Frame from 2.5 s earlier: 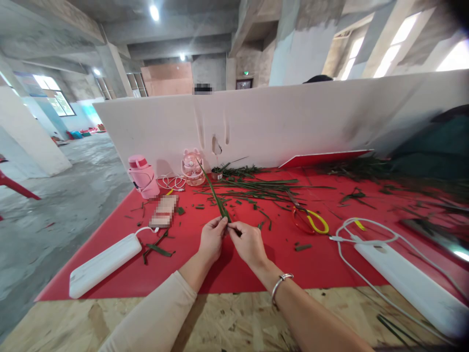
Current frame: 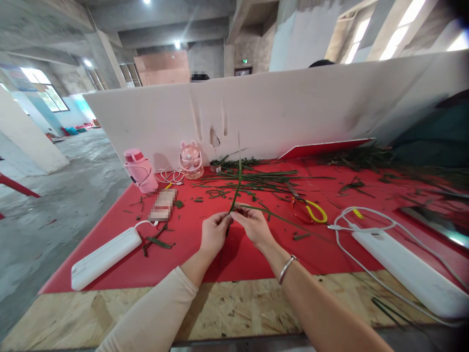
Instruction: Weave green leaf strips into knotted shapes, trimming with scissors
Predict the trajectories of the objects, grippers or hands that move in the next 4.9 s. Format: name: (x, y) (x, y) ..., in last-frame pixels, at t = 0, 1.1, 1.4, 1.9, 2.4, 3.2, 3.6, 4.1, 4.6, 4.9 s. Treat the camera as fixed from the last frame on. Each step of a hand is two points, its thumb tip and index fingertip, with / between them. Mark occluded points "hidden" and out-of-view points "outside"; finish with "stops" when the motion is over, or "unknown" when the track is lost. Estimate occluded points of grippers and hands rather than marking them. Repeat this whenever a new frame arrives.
woven green leaf strip: (231, 211) (231, 210) (232, 211) (232, 211) (235, 214) (236, 214) (238, 212) (225, 219) (233, 212) (231, 214)
left hand: (233, 215)/(235, 214) (234, 218)/(230, 210) (235, 218)/(228, 206) (235, 217)/(224, 203) (238, 219)/(229, 205) (235, 221)/(228, 205) (237, 223)/(231, 206) (225, 215)/(221, 209) (229, 220)/(233, 217) (231, 220)/(234, 212)
right hand: (232, 213)/(230, 209) (232, 213)/(231, 210) (233, 213)/(232, 210) (248, 209)/(245, 194) (255, 197)/(254, 200) (238, 207)/(242, 197) (243, 202)/(246, 201) (231, 231)/(227, 232) (235, 210)/(234, 208) (235, 211)/(235, 211)

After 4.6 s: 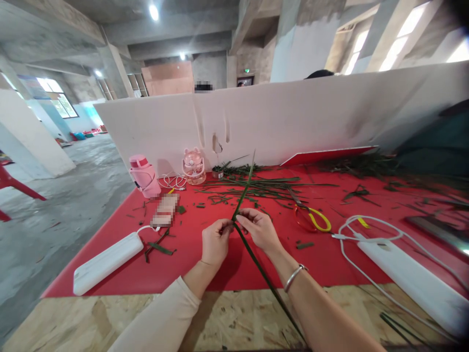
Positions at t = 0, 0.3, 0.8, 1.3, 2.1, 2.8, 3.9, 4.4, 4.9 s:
woven green leaf strip: (234, 219) (233, 221) (230, 221) (216, 216) (230, 222) (232, 219) (225, 218) (229, 220) (233, 219)
left hand: (231, 227)/(235, 224) (233, 226)/(236, 219) (230, 221)/(231, 217) (216, 213)/(214, 212) (229, 221)/(229, 217) (233, 221)/(232, 218) (230, 219)/(225, 217) (230, 220)/(231, 218) (235, 224)/(237, 225)
right hand: (237, 217)/(236, 215) (237, 218)/(237, 218) (237, 216)/(237, 206) (228, 234)/(235, 244) (228, 227)/(226, 231) (234, 225)/(234, 229) (228, 224)/(226, 228) (228, 224)/(225, 227) (247, 210)/(242, 215)

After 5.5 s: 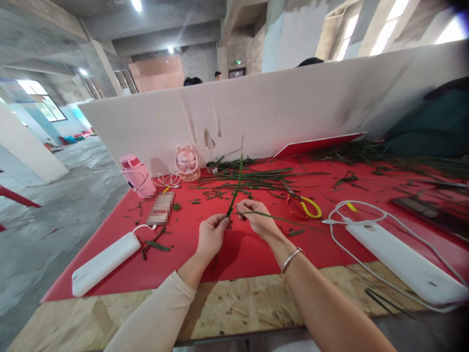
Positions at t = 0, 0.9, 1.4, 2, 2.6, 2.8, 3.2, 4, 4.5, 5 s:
woven green leaf strip: (229, 212) (227, 212) (226, 212) (219, 211) (227, 215) (229, 215) (229, 213) (220, 216) (227, 217) (226, 215)
left hand: (231, 219)/(233, 221) (231, 218)/(232, 219) (226, 218)/(228, 213) (220, 213)/(214, 208) (223, 219)/(228, 215) (226, 221)/(232, 217) (228, 220)/(230, 213) (225, 214)/(224, 215) (228, 218)/(229, 216) (227, 217)/(229, 214)
right hand: (239, 202)/(241, 212) (242, 204)/(238, 200) (227, 213)/(226, 214) (230, 213)/(227, 213) (231, 208)/(230, 203) (230, 208)/(231, 209) (230, 207)/(233, 209) (241, 201)/(243, 212) (230, 207)/(231, 214) (228, 214)/(230, 218)

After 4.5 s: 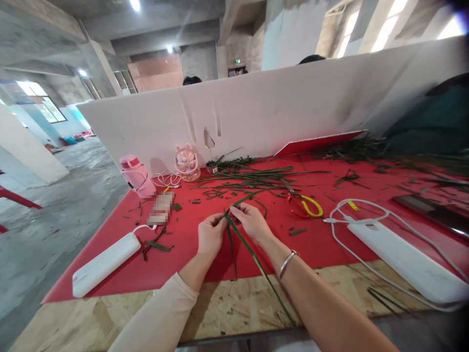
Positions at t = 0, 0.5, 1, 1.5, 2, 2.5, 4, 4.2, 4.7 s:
left hand: (229, 218)/(230, 215) (227, 217)/(229, 213) (224, 215)/(222, 211) (225, 214)/(225, 212) (223, 213)/(222, 205) (220, 210)/(220, 211) (227, 215)/(228, 218) (227, 213)/(228, 220) (225, 212)/(225, 211)
right hand: (230, 207)/(231, 213) (228, 213)/(231, 218) (224, 218)/(227, 220) (226, 217)/(225, 216) (226, 214)/(227, 220) (224, 215)/(225, 220) (226, 220)/(225, 218) (226, 218)/(225, 219) (228, 214)/(227, 212)

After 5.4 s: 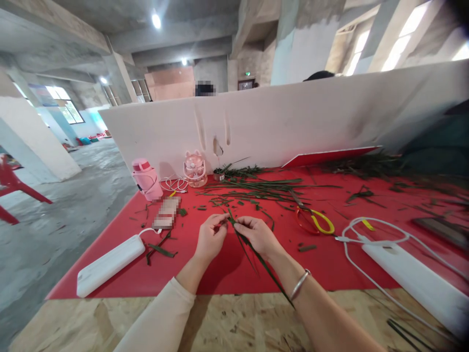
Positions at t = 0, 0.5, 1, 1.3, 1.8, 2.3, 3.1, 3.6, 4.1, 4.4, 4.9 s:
left hand: (229, 222)/(231, 216) (230, 222)/(232, 216) (233, 223)/(237, 226) (224, 218)/(227, 224) (222, 217)/(226, 220) (216, 216)/(220, 214) (231, 214)/(239, 218) (226, 211)/(229, 213) (221, 209)/(224, 213) (223, 211)/(225, 213) (231, 216)/(233, 219)
right hand: (234, 224)/(232, 227) (235, 222)/(230, 223) (236, 223)/(230, 224) (234, 221)/(233, 220) (233, 223)/(231, 228) (242, 216)/(237, 228) (235, 220)/(235, 228) (230, 230)/(234, 222) (235, 225)/(238, 220) stops

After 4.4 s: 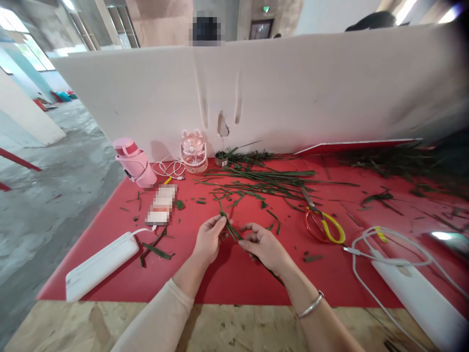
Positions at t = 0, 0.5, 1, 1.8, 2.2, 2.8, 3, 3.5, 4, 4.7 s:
woven green leaf strip: (229, 226) (235, 230) (236, 231) (235, 230) (235, 229) (234, 228) (234, 229) (230, 227) (230, 229) (239, 234)
left hand: (226, 218)/(227, 217) (236, 226)/(237, 226) (238, 230)/(238, 230) (235, 229)/(238, 230) (236, 231)/(239, 231) (236, 231)/(238, 228) (236, 229)/(236, 225) (232, 227)/(232, 223) (231, 225)/(234, 227) (243, 239)/(240, 231)
right hand: (238, 240)/(240, 232) (238, 236)/(239, 236) (238, 236)/(237, 235) (239, 237)/(236, 236) (239, 235)/(236, 235) (239, 238)/(236, 234) (242, 238)/(238, 233) (242, 238)/(232, 235) (236, 240)/(229, 237) (249, 229)/(243, 225)

